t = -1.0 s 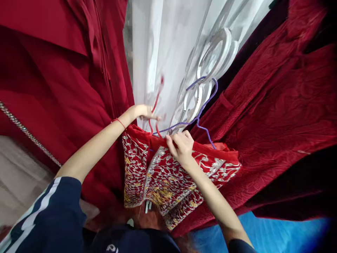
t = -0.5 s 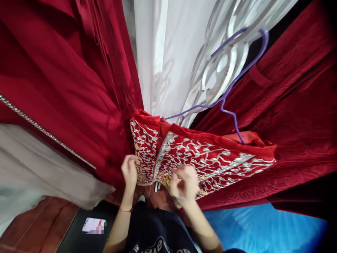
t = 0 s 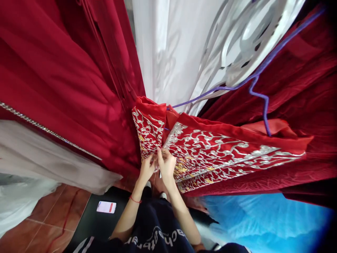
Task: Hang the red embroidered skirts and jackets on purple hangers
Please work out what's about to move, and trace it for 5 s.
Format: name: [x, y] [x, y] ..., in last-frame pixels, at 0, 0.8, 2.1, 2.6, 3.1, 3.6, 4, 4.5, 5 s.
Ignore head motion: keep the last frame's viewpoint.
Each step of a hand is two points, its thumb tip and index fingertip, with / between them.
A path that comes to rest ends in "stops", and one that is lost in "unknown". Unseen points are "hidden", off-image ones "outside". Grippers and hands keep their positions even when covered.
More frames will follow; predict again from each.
red embroidered skirt: [192, 153] [191, 151] [202, 152] [191, 148] [192, 143] [196, 145] [195, 145] [205, 148] [213, 154]
left hand: [157, 158]/[159, 158] [161, 154]/[163, 153] [165, 156]/[165, 160] unknown
right hand: [158, 148]/[157, 151] [160, 140]/[155, 146] [160, 99]/[161, 112] [148, 185]/[146, 185] [174, 159]/[170, 163] [169, 156]/[169, 155] [170, 156]/[169, 157] [173, 154]/[168, 151] [171, 144]/[173, 142]

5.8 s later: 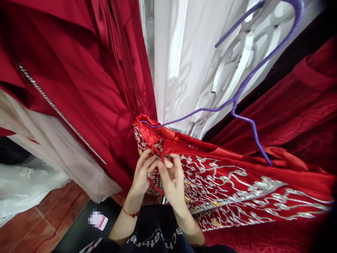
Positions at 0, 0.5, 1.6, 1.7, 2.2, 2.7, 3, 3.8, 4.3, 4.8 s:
red embroidered skirt: [208, 184] [206, 182] [201, 177] [202, 177] [206, 183] [209, 186] [214, 182] [210, 178] [209, 182] [218, 184]
left hand: [157, 156]/[155, 153] [155, 154]/[156, 158] [134, 140]/[134, 141] [140, 144]/[142, 144] [153, 142]/[154, 141] [156, 145]/[155, 144] [141, 155]/[145, 161] [164, 182]/[158, 177] [162, 171]/[162, 168] [135, 141]/[138, 141]
right hand: [159, 162]/[160, 158] [161, 162]/[161, 166] [226, 204]/[211, 219] [183, 205]/[180, 205] [157, 144]/[157, 143] [158, 156]/[155, 157] [171, 162]/[169, 166] [165, 175]/[152, 172] [162, 168]/[155, 161] [185, 161]/[182, 156]

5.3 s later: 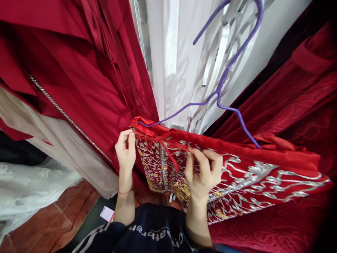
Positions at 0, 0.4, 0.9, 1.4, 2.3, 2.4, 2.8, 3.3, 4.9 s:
red embroidered skirt: [203, 176] [202, 173] [202, 175] [203, 175] [198, 172] [199, 169] [190, 166] [189, 168] [180, 201]
left hand: [130, 134]/[133, 132] [146, 144]/[143, 136] [137, 144]/[136, 138] [131, 144]/[134, 146] [143, 113]/[141, 116] [141, 110]/[140, 113] [132, 117]/[130, 118] [134, 120]/[130, 119] [214, 176]/[221, 174]
right hand: [189, 152]/[188, 148] [153, 145]/[149, 136] [158, 137]/[156, 131] [170, 153]/[170, 144] [306, 180]/[321, 175] [312, 177]/[316, 169] [289, 163]/[278, 171] outside/[314, 166] [248, 183]/[316, 225]

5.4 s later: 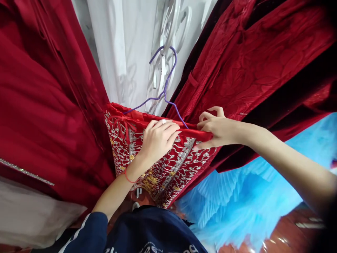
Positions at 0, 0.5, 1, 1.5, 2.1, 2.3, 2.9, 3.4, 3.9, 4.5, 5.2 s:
red embroidered skirt: [161, 165] [161, 154] [157, 151] [156, 157] [147, 164] [141, 171] [144, 162] outside stops
left hand: [179, 130]/[180, 130] [173, 122]/[171, 123] [120, 109]/[116, 117] [114, 104]/[110, 114] [114, 119]/[107, 120] [105, 120]/[100, 124] [97, 224]/[99, 221] unknown
right hand: [193, 148]/[207, 140] [215, 107]/[219, 117] [195, 119]/[195, 125] [197, 114]/[197, 123] [182, 120]/[184, 124] [177, 120]/[182, 128] [115, 199]/[111, 200] outside unknown

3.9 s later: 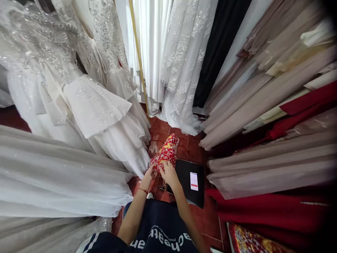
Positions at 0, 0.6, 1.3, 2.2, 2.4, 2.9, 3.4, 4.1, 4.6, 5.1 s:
red and gold embroidered jacket: [165, 155] [171, 167] outside outside outside outside outside hidden hidden hidden
left hand: [158, 158]/[158, 157] [195, 186]/[201, 182] [229, 214]/[226, 194] outside outside unknown
right hand: [162, 167]/[162, 163] [187, 164]/[191, 163] outside unknown

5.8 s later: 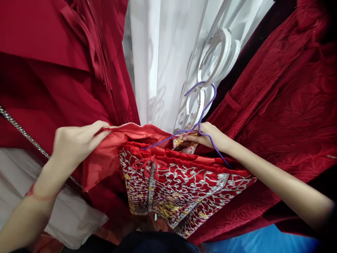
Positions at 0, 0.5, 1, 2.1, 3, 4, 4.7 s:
red and gold embroidered jacket: [129, 142] [141, 172] [152, 175] [150, 184] [150, 178] [154, 175] [156, 175]
left hand: [106, 134]/[112, 128] [155, 159]/[148, 143] [170, 176]/[164, 148] [161, 161]/[141, 162] [155, 159]/[136, 155] [153, 157]/[135, 152] [152, 154]/[135, 152]
right hand: [182, 135]/[186, 138] [190, 134]/[194, 137] [186, 136]/[189, 137] [186, 151]/[196, 156] [220, 151]/[217, 149] [254, 161]/[260, 145] [262, 174]/[257, 170]

